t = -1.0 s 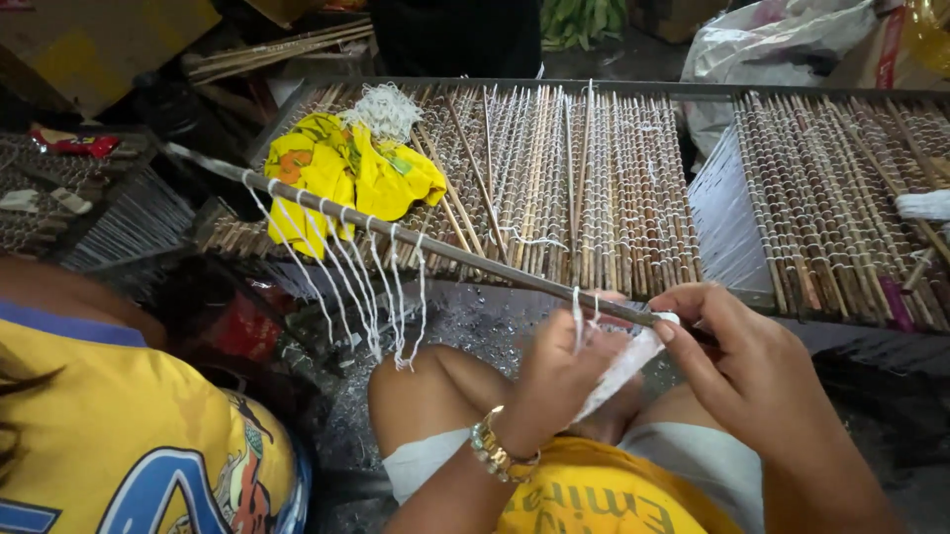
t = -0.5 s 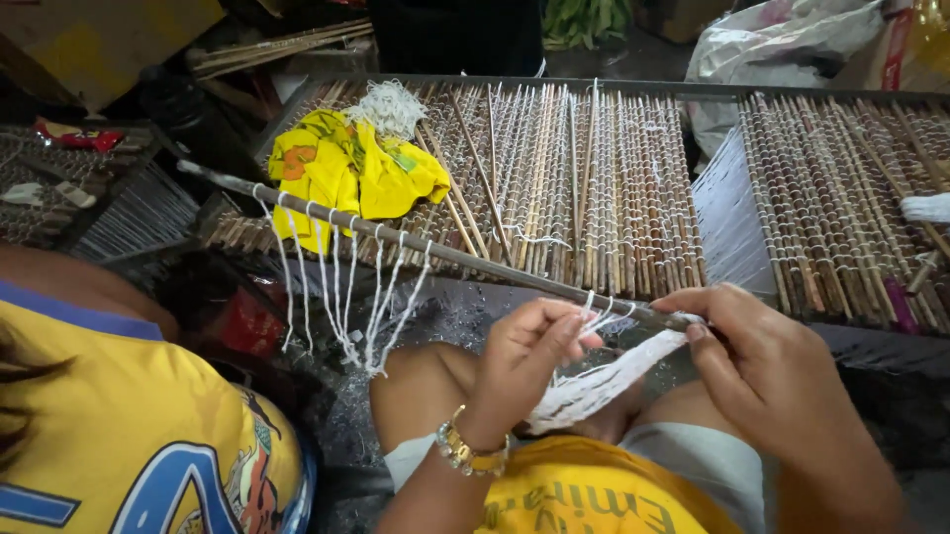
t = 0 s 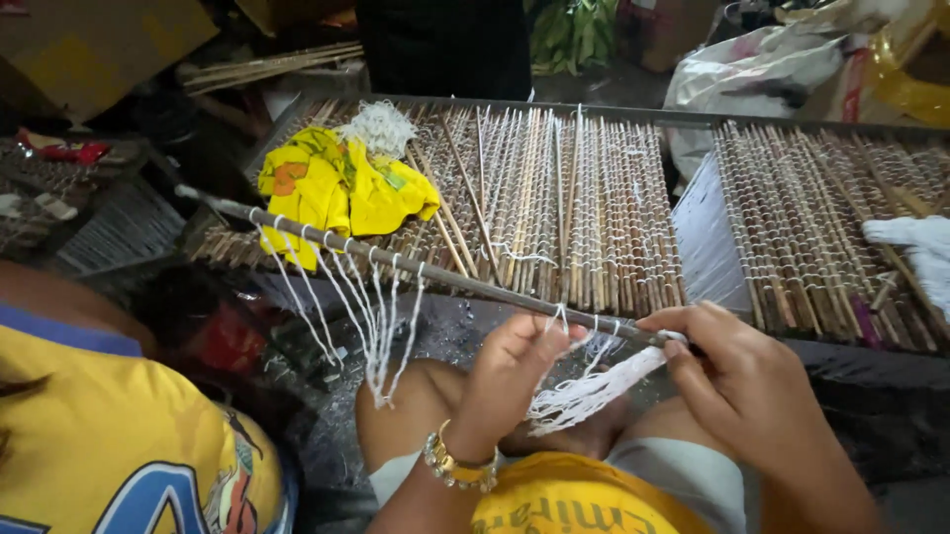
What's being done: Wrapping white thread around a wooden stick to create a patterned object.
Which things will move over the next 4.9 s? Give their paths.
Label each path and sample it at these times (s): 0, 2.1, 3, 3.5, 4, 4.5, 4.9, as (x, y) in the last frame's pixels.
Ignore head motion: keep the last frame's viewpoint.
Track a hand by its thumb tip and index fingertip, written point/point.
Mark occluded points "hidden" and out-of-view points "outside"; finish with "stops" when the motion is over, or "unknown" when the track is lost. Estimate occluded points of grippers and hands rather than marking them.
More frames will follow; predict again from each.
wooden stick with hanging threads: (433, 273) (530, 221) (417, 260) (398, 238) (397, 241) (401, 262) (404, 262)
bundle of white threads: (601, 389) (697, 353) (649, 386) (653, 365) (637, 377) (641, 377) (655, 365)
left hand: (562, 332)/(572, 334) (619, 361)/(633, 344) (647, 365)/(658, 357) (667, 380)/(638, 351) (623, 352)/(634, 352) (600, 351)/(622, 352) (645, 361)/(644, 356)
right hand: (674, 344)/(643, 329) (765, 290)/(754, 265) (707, 347)/(687, 322) (684, 346)/(674, 322) (691, 341)/(672, 322) (704, 339)/(668, 323) (693, 343)/(660, 323)

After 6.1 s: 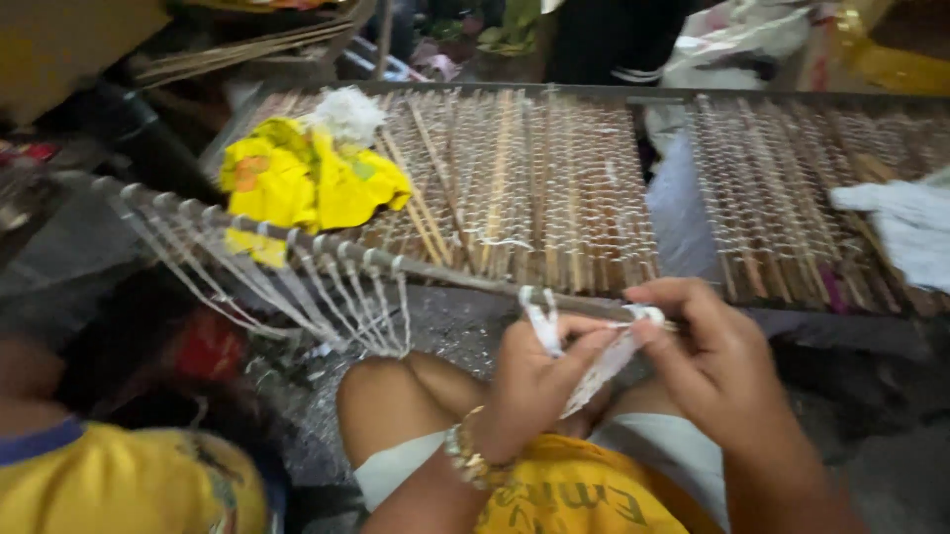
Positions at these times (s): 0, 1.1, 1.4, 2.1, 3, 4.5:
wooden stick with hanging threads: (371, 257) (387, 253) (370, 241) (450, 208) (369, 264) (355, 231)
bundle of white threads: (606, 363) (599, 380) (603, 376) (630, 353) (613, 342) (624, 331)
left hand: (604, 333)/(612, 331) (493, 296)/(514, 301) (506, 297)/(529, 330) (461, 277)/(492, 316) (607, 326)/(618, 326) (610, 352)/(581, 356)
right hand: (644, 326)/(635, 299) (669, 316)/(648, 297) (648, 322)/(637, 298) (690, 284)/(685, 270) (654, 312)/(633, 291) (659, 320)/(632, 298)

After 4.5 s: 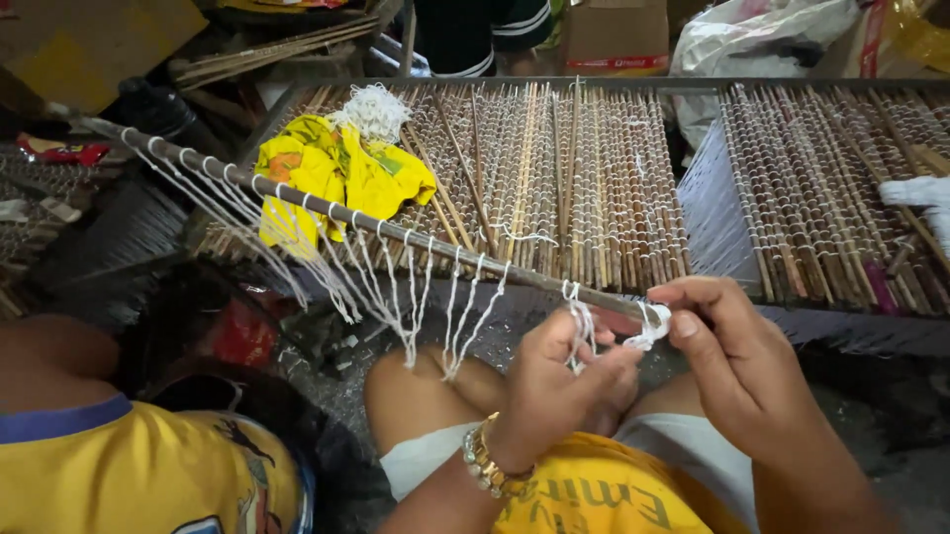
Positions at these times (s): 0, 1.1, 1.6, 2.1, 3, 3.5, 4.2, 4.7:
wooden stick with hanging threads: (378, 225) (382, 245) (380, 255) (272, 283) (350, 243) (401, 249) (368, 239) (348, 228)
bundle of white threads: (647, 329) (641, 353) (601, 373) (558, 266) (580, 231) stops
left hand: (633, 351)/(603, 354) (625, 338)/(638, 344) (573, 311)/(594, 304) (430, 322)/(447, 307) (634, 316)/(649, 321) (583, 297)/(603, 304) (574, 305)/(583, 330) (520, 292)/(533, 321)
right hand: (685, 319)/(657, 296) (658, 338)/(665, 294) (665, 322)/(649, 313) (632, 182)/(622, 181) (664, 323)/(651, 286) (666, 316)/(664, 294) (656, 311)/(632, 290) (653, 313)/(623, 284)

